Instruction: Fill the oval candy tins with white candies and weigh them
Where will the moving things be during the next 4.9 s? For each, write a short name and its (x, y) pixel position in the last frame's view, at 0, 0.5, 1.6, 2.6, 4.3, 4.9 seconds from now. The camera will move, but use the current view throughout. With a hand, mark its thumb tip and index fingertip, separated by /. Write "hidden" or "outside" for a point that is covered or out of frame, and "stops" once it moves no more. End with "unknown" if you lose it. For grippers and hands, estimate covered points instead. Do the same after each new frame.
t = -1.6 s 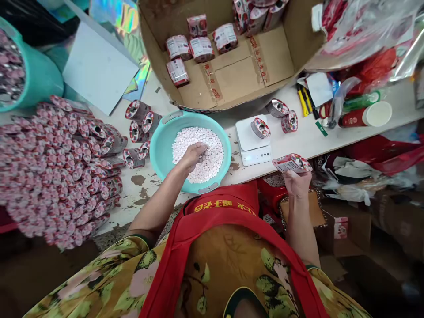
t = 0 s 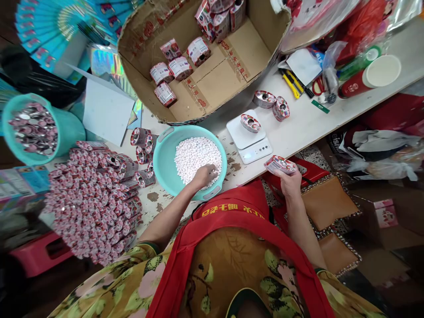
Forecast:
oval pink candy tin: (250, 124) (250, 124) (154, 194) (151, 189) stops
oval pink candy tin: (281, 166) (280, 165) (250, 133) (248, 131) (146, 200) (147, 198)
oval pink candy tin: (281, 109) (281, 109) (281, 109) (281, 109) (276, 113) (166, 186)
left hand: (216, 176)/(215, 173) (208, 170)/(209, 168) (157, 191)/(148, 193) (236, 119)/(238, 118) (159, 195)/(150, 199) (162, 198)/(148, 186)
right hand: (274, 172)/(284, 162) (273, 170)/(283, 162) (253, 137)/(263, 126) (286, 144)/(287, 142) (267, 119)/(280, 112) (169, 192)/(160, 187)

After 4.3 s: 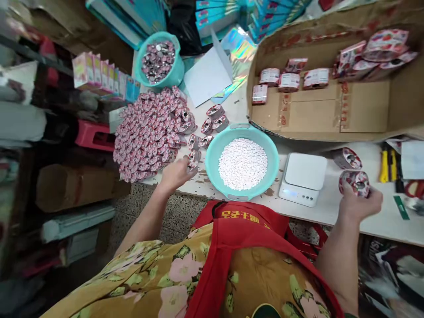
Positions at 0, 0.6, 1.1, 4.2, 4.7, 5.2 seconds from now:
oval pink candy tin: (354, 184) (212, 168) (201, 162) hidden hidden hidden
oval pink candy tin: hidden hidden hidden (322, 176) (265, 181) (245, 169)
left hand: (201, 168)/(192, 165) (201, 172)/(200, 156) (201, 168)/(201, 160) (259, 170)/(256, 168) (240, 152)/(242, 158) (247, 153)/(238, 158)
right hand: (340, 182)/(360, 187) (212, 174)/(209, 165) (340, 157)/(360, 153) (324, 178)/(326, 168) (258, 185)/(262, 173) (240, 175)/(244, 169)

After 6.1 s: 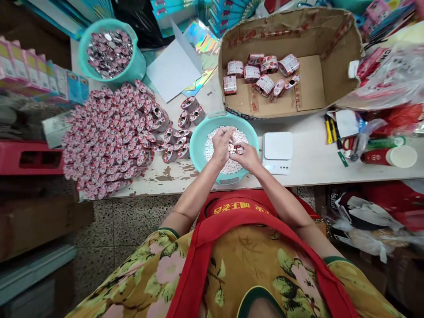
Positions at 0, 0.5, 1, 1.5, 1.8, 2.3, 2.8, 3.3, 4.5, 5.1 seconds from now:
oval pink candy tin: (237, 150) (235, 153) (242, 154) (280, 161) (289, 150) (284, 142) stops
oval pink candy tin: (292, 82) (292, 82) (292, 82) (292, 82) (292, 82) (292, 82) (295, 83) (259, 141) (236, 149) (239, 147)
left hand: (234, 125)/(230, 133) (235, 129)/(230, 137) (247, 137)/(243, 139) (235, 147)/(231, 151) (246, 155)/(243, 148) unknown
right hand: (230, 156)/(231, 148) (228, 157)/(229, 150) (238, 162)/(242, 154) (273, 164)/(279, 154) (286, 151)/(292, 145) (297, 123)/(302, 115) (294, 79)/(298, 87) (254, 147)/(254, 135) (231, 156)/(232, 149) (233, 152)/(234, 147)

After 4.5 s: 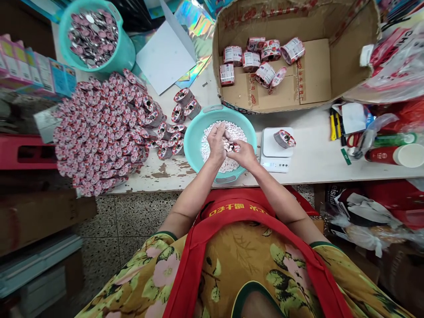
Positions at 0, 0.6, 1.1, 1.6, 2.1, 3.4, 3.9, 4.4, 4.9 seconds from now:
oval pink candy tin: (285, 139) (285, 139) (285, 139) (285, 139) (285, 139) (267, 125) (172, 160) hidden hidden
oval pink candy tin: (233, 147) (235, 145) (255, 149) (251, 149) (235, 153) (292, 149) (284, 138) stops
oval pink candy tin: (278, 78) (278, 78) (278, 78) (278, 78) (278, 78) (278, 78) (278, 78) (304, 69) (277, 156)
left hand: (225, 122)/(226, 131) (232, 120)/(234, 127) (234, 129)/(233, 132) (226, 137)/(225, 144) (220, 122)/(223, 139) (261, 130)/(262, 129) (178, 159)/(176, 161) (222, 154)/(215, 150) unknown
right hand: (227, 153)/(228, 146) (229, 150)/(231, 144) (248, 154)/(250, 143) (245, 154)/(247, 144) (231, 157)/(229, 147) (286, 150)/(293, 143) (290, 74)/(302, 65) (303, 77)/(304, 76) (277, 154)/(278, 146)

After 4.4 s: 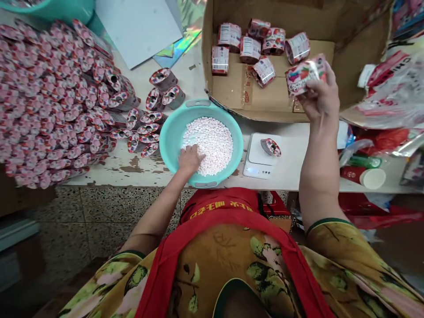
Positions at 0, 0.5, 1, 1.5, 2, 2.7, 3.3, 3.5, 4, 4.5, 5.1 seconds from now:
oval pink candy tin: (307, 75) (262, 169) (229, 161) (210, 156) (207, 149) (220, 150) (221, 149) (219, 146) (258, 168) (299, 189) (302, 190)
right hand: (303, 85)/(305, 83) (261, 169)/(265, 158) (221, 167)/(225, 154) (202, 163)/(206, 153) (198, 160)/(204, 150) (215, 162)/(216, 148) (212, 161)/(213, 148) (209, 159)/(211, 146) (251, 176)/(254, 161) (296, 189)/(300, 183) (301, 190)/(305, 185)

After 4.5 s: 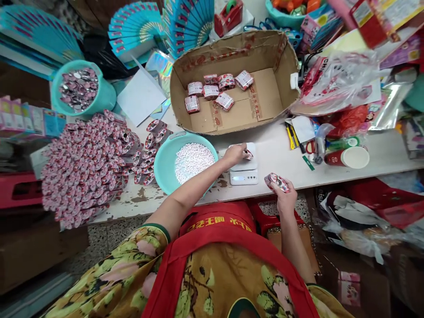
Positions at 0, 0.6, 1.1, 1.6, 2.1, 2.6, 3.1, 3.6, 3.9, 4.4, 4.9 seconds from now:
oval pink candy tin: (246, 154) (246, 154) (246, 154) (221, 143) (145, 187) hidden hidden hidden hidden hidden hidden
oval pink candy tin: (278, 184) (280, 183) (276, 180) (253, 155) (246, 153) stops
oval pink candy tin: (225, 102) (225, 102) (225, 102) (225, 102) (225, 102) (227, 92) (230, 141) (193, 169) (185, 167) (184, 162) (186, 159)
left hand: (249, 155)/(245, 152) (213, 143)/(213, 148) (236, 155)/(232, 158) (211, 150)/(214, 149) (150, 188)/(152, 190) (201, 155)/(201, 151) (203, 181)/(201, 183) (164, 153)/(170, 159) (160, 149)/(167, 157) (154, 142)/(167, 152) (155, 137)/(170, 146)
right hand: (271, 183)/(278, 178) (275, 182)/(283, 178) (270, 180)/(278, 175) (247, 158)/(254, 153) (223, 100)/(227, 87) (225, 91)/(225, 93) (227, 141)/(231, 135) (190, 174)/(190, 165) (183, 174)/(182, 166) (180, 169)/(182, 161) (181, 166)/(182, 158)

